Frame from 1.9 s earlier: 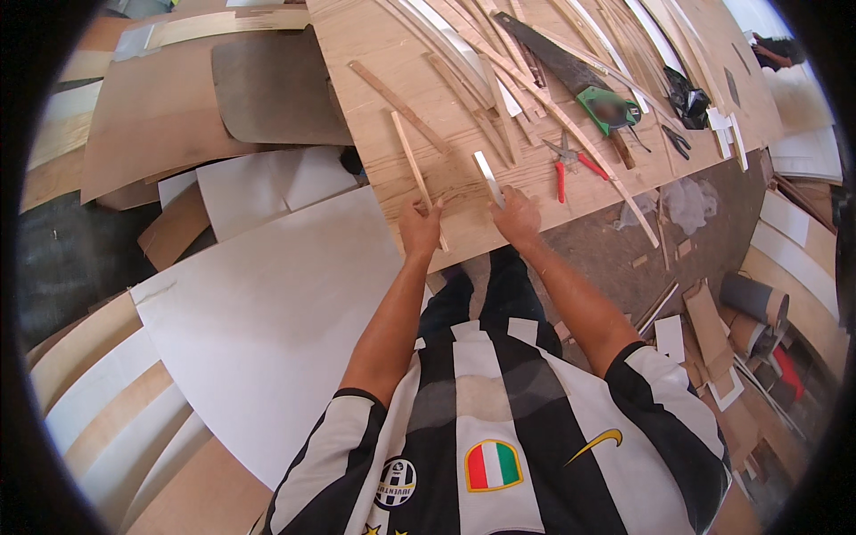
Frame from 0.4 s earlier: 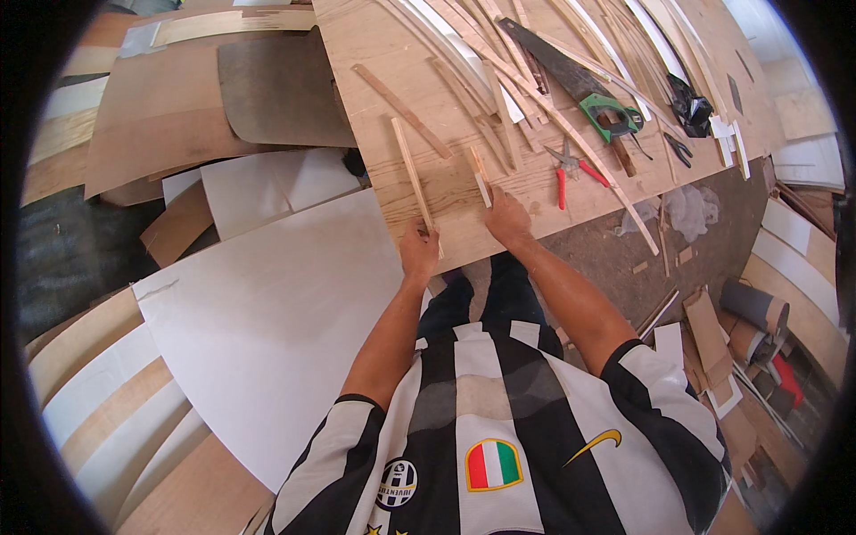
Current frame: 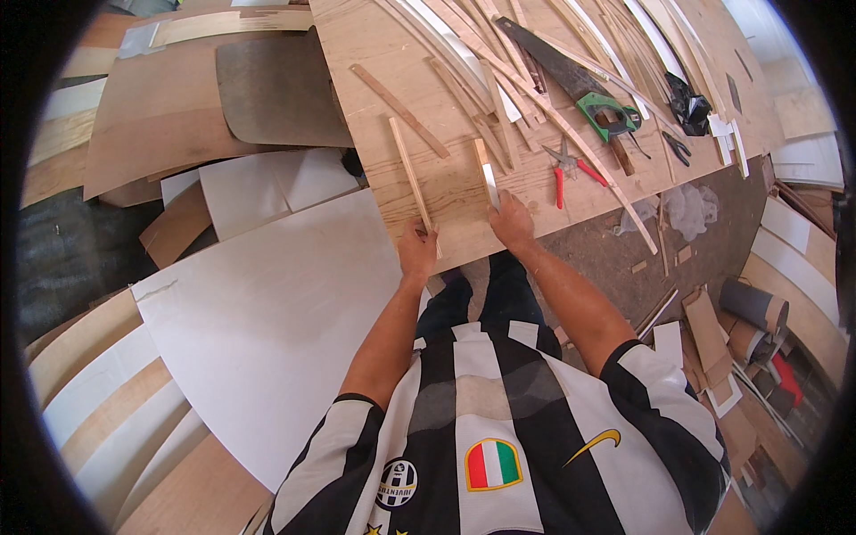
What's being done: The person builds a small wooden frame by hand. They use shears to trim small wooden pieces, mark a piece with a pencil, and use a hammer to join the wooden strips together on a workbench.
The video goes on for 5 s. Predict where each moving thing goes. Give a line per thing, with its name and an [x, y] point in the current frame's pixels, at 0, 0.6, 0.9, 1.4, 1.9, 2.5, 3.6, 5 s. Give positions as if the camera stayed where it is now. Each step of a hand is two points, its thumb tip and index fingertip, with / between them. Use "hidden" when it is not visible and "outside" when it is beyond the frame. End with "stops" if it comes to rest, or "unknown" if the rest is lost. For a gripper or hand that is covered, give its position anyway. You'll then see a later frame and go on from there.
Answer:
left hand: [435, 230]/[423, 224] [436, 228]/[423, 221] [435, 230]/[422, 224] [434, 227]/[422, 221] [433, 226]/[422, 219] [435, 230]/[421, 217] [445, 205]/[426, 194] [545, 151]/[535, 143]
right hand: [489, 208]/[500, 199] [486, 218]/[499, 199] [491, 227]/[503, 206] [501, 221]/[509, 210] [496, 224]/[505, 213] [499, 224]/[507, 215] [510, 204]/[522, 193] [588, 142]/[597, 128]

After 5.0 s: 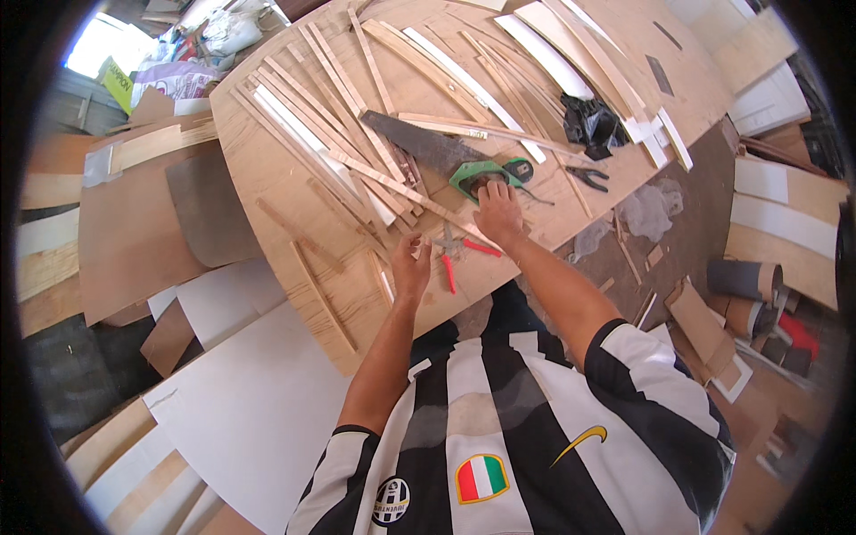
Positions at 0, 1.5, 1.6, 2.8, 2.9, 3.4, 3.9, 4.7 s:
hand saw with green handle: [441, 152] [518, 79] [515, 77] stops
long thin wooden strip: [415, 198] [428, 166] [427, 166] [437, 172] [438, 170] [438, 159] [437, 150] [437, 150]
flat wooden strip: hidden hidden hidden [485, 99] [488, 100] [450, 115] [406, 225] [398, 278]
left hand: [428, 242]/[418, 235] [422, 152]/[414, 156] [423, 154]/[414, 157] [458, 192]/[450, 194] [459, 192]/[450, 195] [453, 171]/[453, 171] [414, 221]/[424, 230] [379, 261]/[391, 262]
right hand: [475, 213]/[481, 194] [534, 119]/[541, 113] [532, 118]/[539, 113] [516, 128]/[519, 125] [519, 126]/[519, 122] [503, 148]/[493, 145] [443, 247]/[435, 257] [442, 266]/[461, 243]

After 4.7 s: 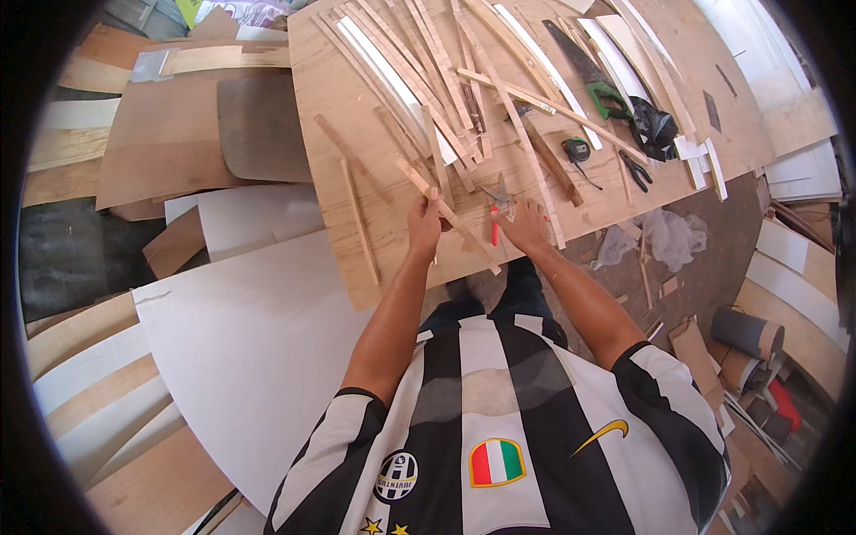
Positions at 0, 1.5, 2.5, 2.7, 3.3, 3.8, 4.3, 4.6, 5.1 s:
flat wooden strip: [448, 214] [473, 274] [456, 248] [466, 248] [474, 265] [514, 276] [578, 298] [621, 310] [659, 354]
red-handled shears: [503, 206] [527, 238] [503, 212] stops
dark red utility knife: [473, 110] [473, 110] [473, 110] [473, 110] [495, 139] [560, 241] [629, 297] [663, 329] [706, 356]
left hand: [435, 191]/[445, 198] [479, 249]/[484, 264] [459, 224]/[465, 233] [465, 225]/[472, 232] [469, 228]/[476, 234] [525, 264]/[523, 274] [591, 291]/[584, 301] [633, 309]/[621, 313] [668, 351]/[656, 354]
right hand: [491, 217]/[511, 203] [522, 249]/[535, 235] [484, 182]/[490, 162] [472, 143]/[472, 125] [499, 159]/[492, 156] [553, 252]/[546, 229] [620, 295]/[616, 276] [659, 318]/[663, 302] [690, 346]/[695, 335]

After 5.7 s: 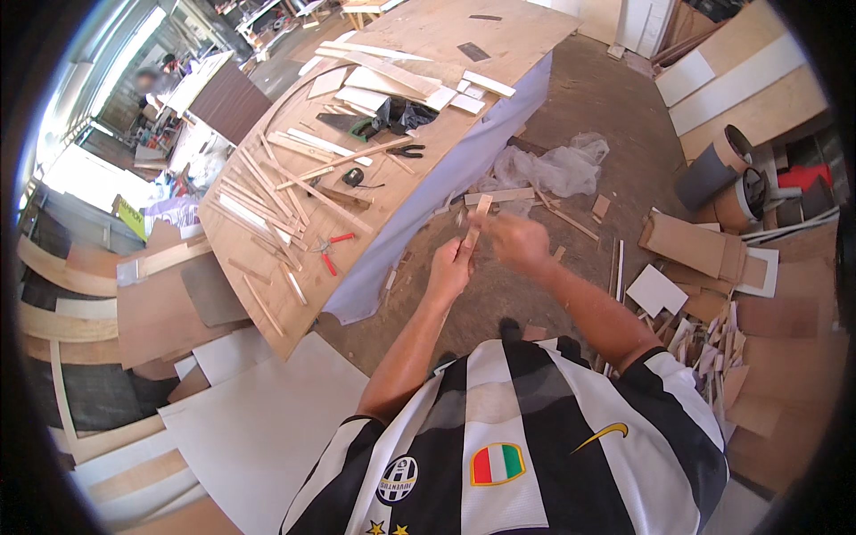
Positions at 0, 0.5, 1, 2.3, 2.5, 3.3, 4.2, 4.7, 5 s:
flat wooden strip: [464, 251] [392, 285] [368, 300] [393, 292] [397, 297] [402, 258] [402, 250] stops
dark red utility knife: [476, 222] [402, 249] [374, 271] [415, 223] [408, 226] [424, 212] [408, 250] stops
left hand: [471, 241]/[475, 258] [392, 272]/[407, 282] [367, 289]/[384, 297] [393, 267]/[408, 274] [398, 264]/[413, 271] [394, 269]/[411, 281] [396, 260]/[414, 272] [397, 260]/[416, 271] [403, 263]/[416, 267]
right hand: [502, 223]/[485, 206] [422, 250]/[402, 234] [392, 269]/[370, 257] [410, 231]/[401, 212] [404, 229]/[399, 215] [426, 228]/[407, 215] [427, 245]/[404, 233] [428, 242]/[405, 230] [420, 250]/[396, 239]

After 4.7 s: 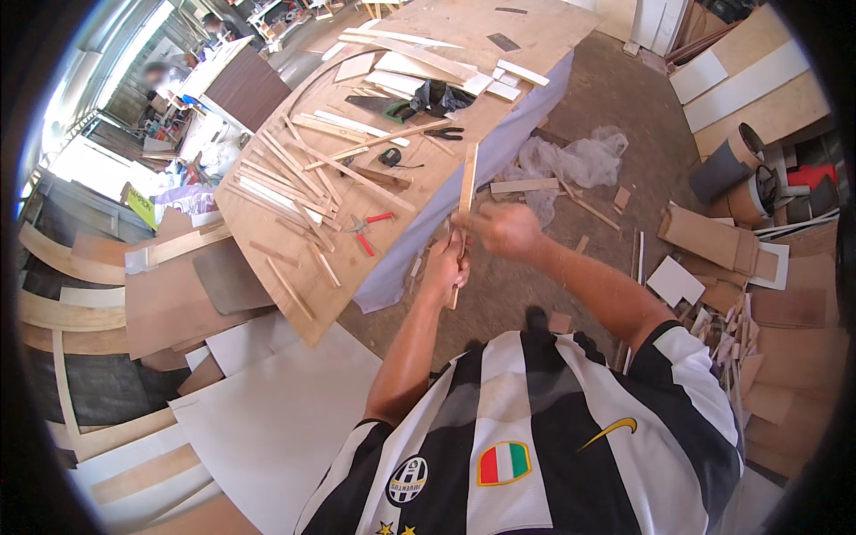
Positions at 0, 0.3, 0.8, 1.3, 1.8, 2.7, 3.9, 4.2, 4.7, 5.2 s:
flat wooden strip: [463, 225] [462, 223] [465, 225] [464, 224] [447, 216] [442, 219] [459, 234] [461, 237] [472, 239] [472, 240]
dark red utility knife: [468, 223] [468, 223] [472, 219] [474, 215] [477, 205] [499, 190] [484, 181] [484, 196] [496, 206] [492, 216]
left hand: [456, 231]/[473, 244] [461, 234]/[472, 240] [464, 237]/[476, 241] [463, 236]/[476, 241] [449, 226]/[462, 224] [422, 224]/[404, 210] [454, 247]/[454, 260] [457, 250]/[461, 257] [468, 250]/[473, 259] [470, 248]/[476, 257]
right hand: [490, 213]/[468, 200] [481, 221]/[459, 208] [486, 219]/[464, 208] [491, 213]/[470, 202] [475, 212]/[472, 194] [499, 205]/[501, 199] [496, 200]/[469, 188] [504, 199]/[478, 186] [514, 208]/[492, 194] [512, 215]/[489, 199]

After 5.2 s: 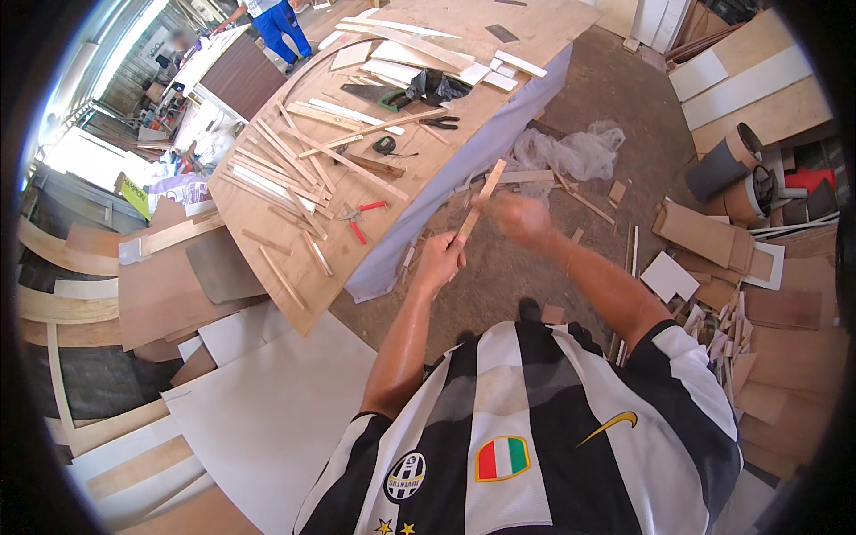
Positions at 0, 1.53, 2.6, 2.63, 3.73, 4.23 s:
flat wooden strip: [465, 230] [466, 225] [461, 225] [462, 224] [405, 267] [350, 316]
dark red utility knife: [486, 206] [492, 195] [483, 219] [483, 217] [403, 271] [390, 260]
left hand: [463, 237]/[469, 247] [461, 233]/[455, 257] [461, 240]/[453, 242] [461, 240]/[453, 242] [399, 288]/[392, 282] [353, 328]/[346, 324]
right hand: [506, 205]/[483, 189] [511, 197]/[495, 181] [501, 214]/[484, 198] [501, 215]/[483, 199] [417, 274]/[397, 262] [398, 268]/[396, 255]

